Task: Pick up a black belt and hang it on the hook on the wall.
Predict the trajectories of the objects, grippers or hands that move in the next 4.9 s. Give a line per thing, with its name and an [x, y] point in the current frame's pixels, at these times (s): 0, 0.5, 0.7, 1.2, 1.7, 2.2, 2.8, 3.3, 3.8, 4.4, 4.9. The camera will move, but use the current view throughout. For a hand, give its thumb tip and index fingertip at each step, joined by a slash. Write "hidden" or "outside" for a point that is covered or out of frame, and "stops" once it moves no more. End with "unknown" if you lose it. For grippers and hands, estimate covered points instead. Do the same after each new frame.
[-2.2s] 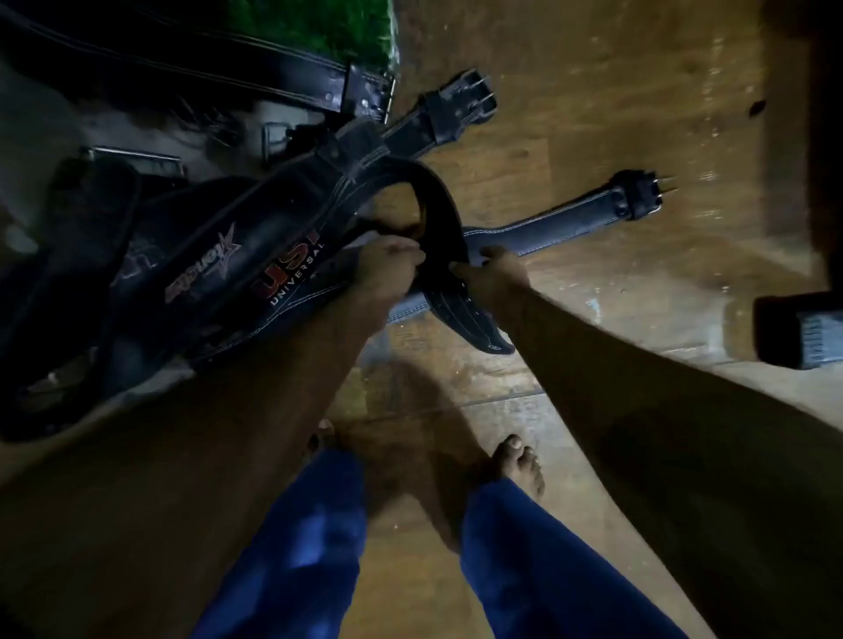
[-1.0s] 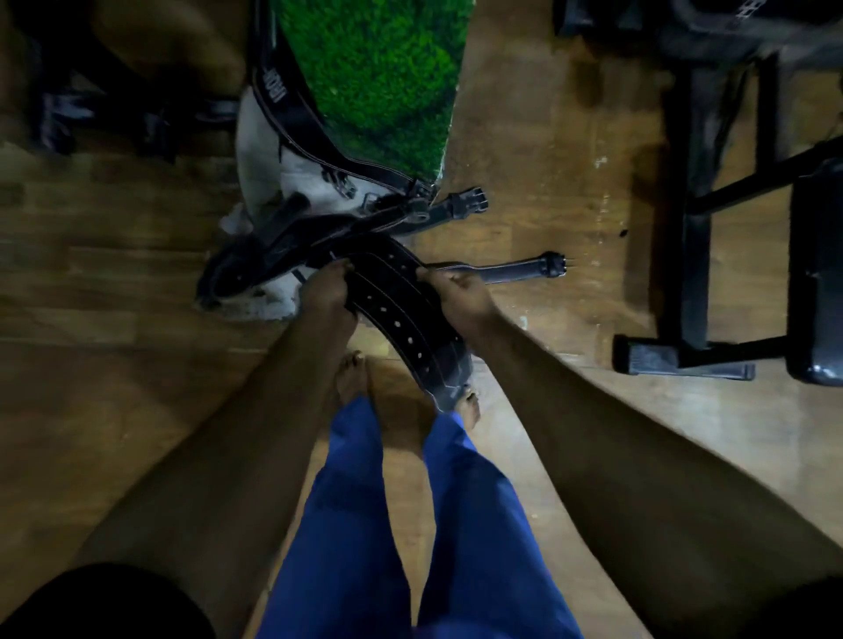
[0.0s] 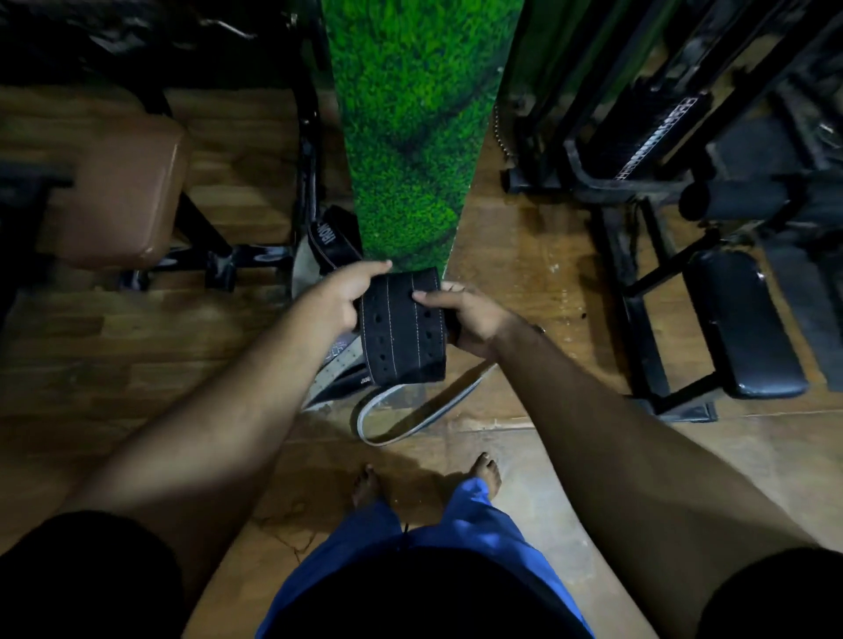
wide black belt with red USI logo: [402, 300] [433, 231] [433, 206] [469, 187] [507, 207] [523, 219] [565, 144] outside outside [485, 24] [496, 44]
left hand: [396, 261]/[401, 284] [426, 182]/[437, 218] [426, 158]/[436, 198] [470, 12]/[486, 79] [508, 59]/[529, 41] [536, 11]/[555, 1] outside outside outside outside outside
right hand: [413, 302]/[411, 300] [450, 206]/[434, 226] [448, 232]/[439, 239] [477, 135]/[464, 121] outside/[524, 4] outside/[545, 11] outside outside outside outside outside

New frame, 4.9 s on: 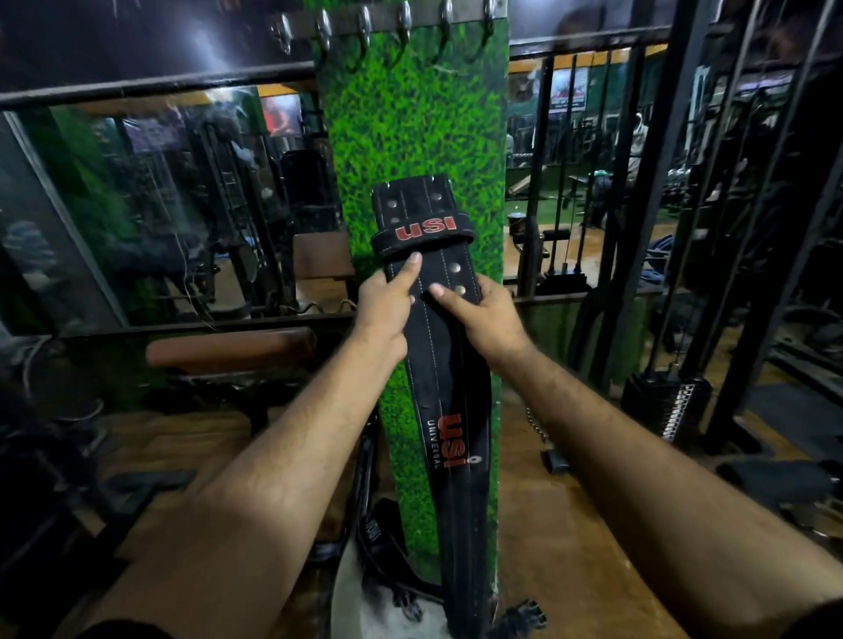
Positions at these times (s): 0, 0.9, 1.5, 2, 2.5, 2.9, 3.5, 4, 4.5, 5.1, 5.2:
wide black belt with red USI logo: [453, 440] [429, 450] [391, 443] [377, 502] [414, 482] [478, 394] [505, 317] [494, 320] [490, 331] [481, 337] [480, 337]
left hand: [423, 260]/[424, 264] [355, 242]/[358, 247] [340, 263]/[338, 260] [333, 336]/[350, 298] [380, 224]/[395, 229] [416, 129]/[435, 154] [456, 24]/[473, 41] [465, 65]/[477, 79] [484, 189]/[484, 204] [472, 291]/[474, 306] [475, 313]/[479, 321]
right hand: [435, 292]/[437, 287] [399, 393]/[402, 383] [384, 347]/[397, 333] [381, 265]/[378, 292] [424, 225]/[421, 222] [478, 147]/[476, 165] [516, 28]/[509, 55] [513, 69]/[508, 100] [512, 166]/[504, 190] [496, 303]/[493, 303] [495, 317]/[494, 319]

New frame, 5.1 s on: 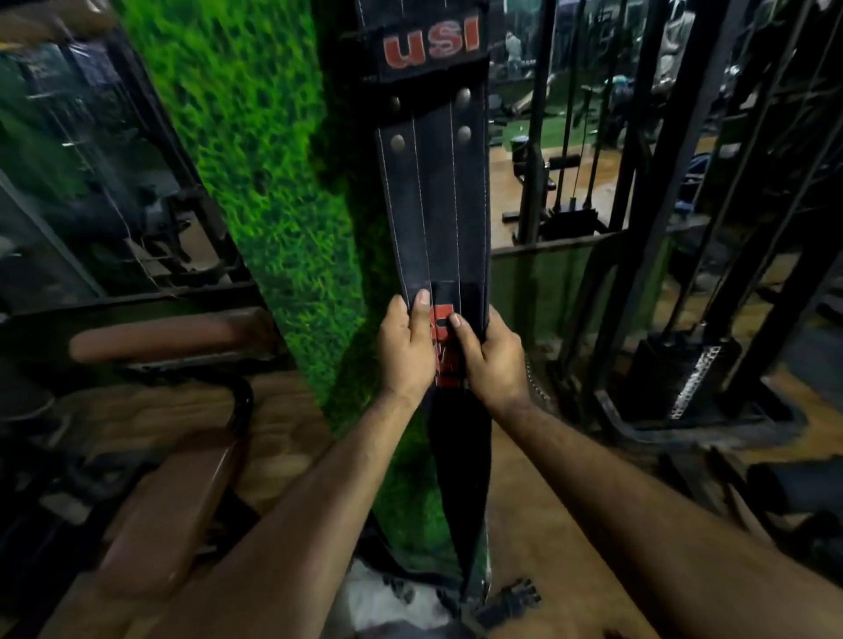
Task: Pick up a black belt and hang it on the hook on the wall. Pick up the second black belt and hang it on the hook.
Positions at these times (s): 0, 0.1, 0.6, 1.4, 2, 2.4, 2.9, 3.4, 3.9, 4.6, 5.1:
wide black belt with red USI logo: [447, 345] [447, 344] [441, 339] [439, 437] [424, 344] stops
left hand: [419, 296]/[426, 316] [428, 325]/[435, 337] [440, 401]/[443, 402] [455, 491]/[452, 512] outside outside outside outside outside [453, 579]/[456, 568] [347, 528]/[351, 535]
right hand: [456, 313]/[457, 307] [459, 331]/[460, 327] [463, 403]/[464, 399] [466, 491]/[467, 499] outside outside outside outside outside [484, 583]/[477, 590] [381, 492]/[390, 502]

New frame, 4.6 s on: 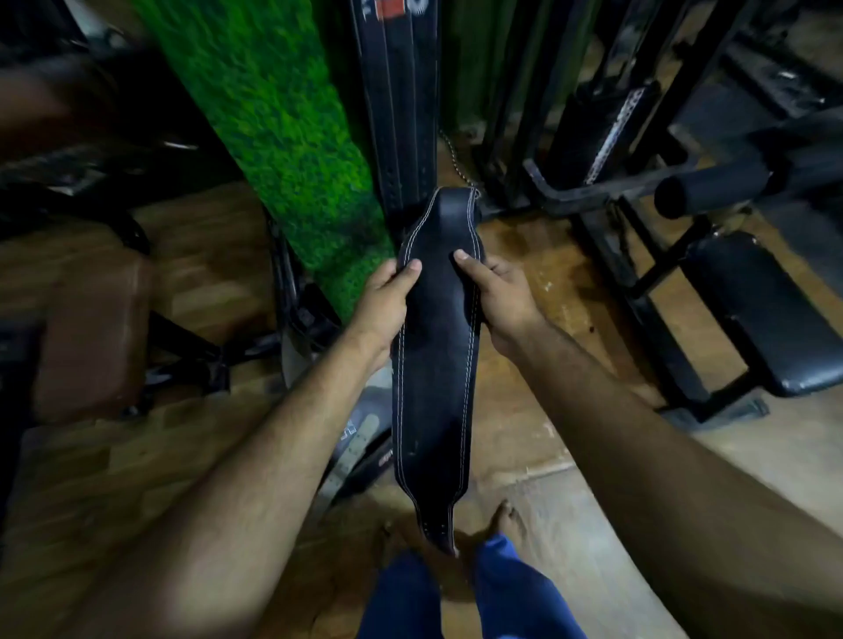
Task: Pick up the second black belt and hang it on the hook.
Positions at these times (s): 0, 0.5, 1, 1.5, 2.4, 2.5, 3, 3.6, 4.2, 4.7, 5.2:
plain black belt with white stitching: [436, 362] [367, 308] [305, 317] [237, 291] [274, 37] [274, 51] [269, 40] [267, 69] [232, 41] [221, 47] [168, 154]
left hand: [425, 260]/[424, 264] [304, 149]/[311, 138] outside outside outside outside outside unknown
right hand: [456, 258]/[449, 268] [340, 70]/[354, 101] outside outside unknown

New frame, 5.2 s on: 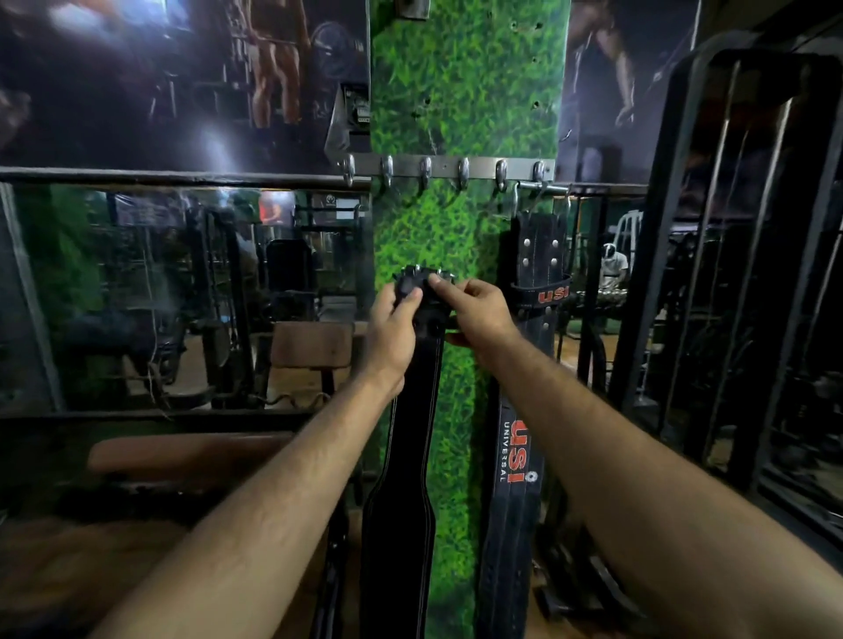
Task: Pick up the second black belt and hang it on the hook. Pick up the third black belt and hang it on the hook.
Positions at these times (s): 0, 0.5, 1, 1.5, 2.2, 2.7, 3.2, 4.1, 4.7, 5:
plain black belt with white stitching: [398, 560] [410, 555] [477, 509] [473, 469] [493, 489] [481, 492] [463, 468] [462, 530] outside outside
left hand: [422, 292]/[429, 286] [423, 270]/[439, 285] [452, 231]/[465, 235] [471, 182]/[474, 213] [490, 254]/[490, 259] [485, 387]/[486, 394] [474, 500]/[472, 490] outside outside outside
right hand: [431, 274]/[452, 297] [446, 286]/[465, 293] [478, 236]/[490, 265] [504, 190]/[503, 223] [507, 265]/[502, 279] [495, 386]/[497, 401] [482, 492]/[479, 487] outside outside outside

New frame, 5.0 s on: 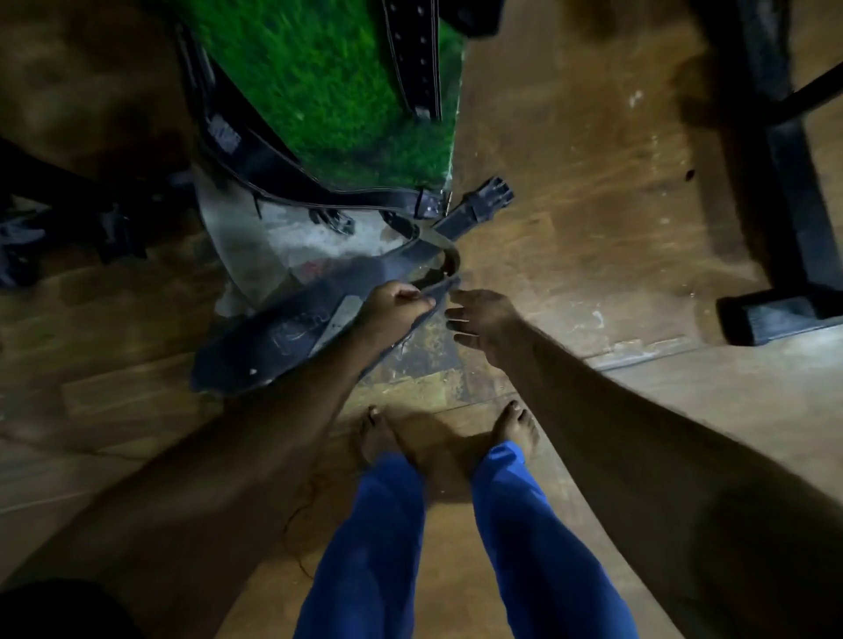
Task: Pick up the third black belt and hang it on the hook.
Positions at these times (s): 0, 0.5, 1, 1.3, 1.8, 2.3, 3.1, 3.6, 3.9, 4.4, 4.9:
black belt with star logo: [389, 345] [405, 332] [393, 349] [403, 334] [451, 384] hidden hidden hidden hidden hidden hidden
left hand: [432, 305]/[424, 306] [431, 302]/[422, 288] [426, 290]/[424, 293] [410, 233]/[420, 233] outside unknown
right hand: [451, 295]/[449, 305] [445, 303]/[441, 305] [447, 292]/[439, 302] [450, 223]/[430, 241] outside/[455, 78] unknown

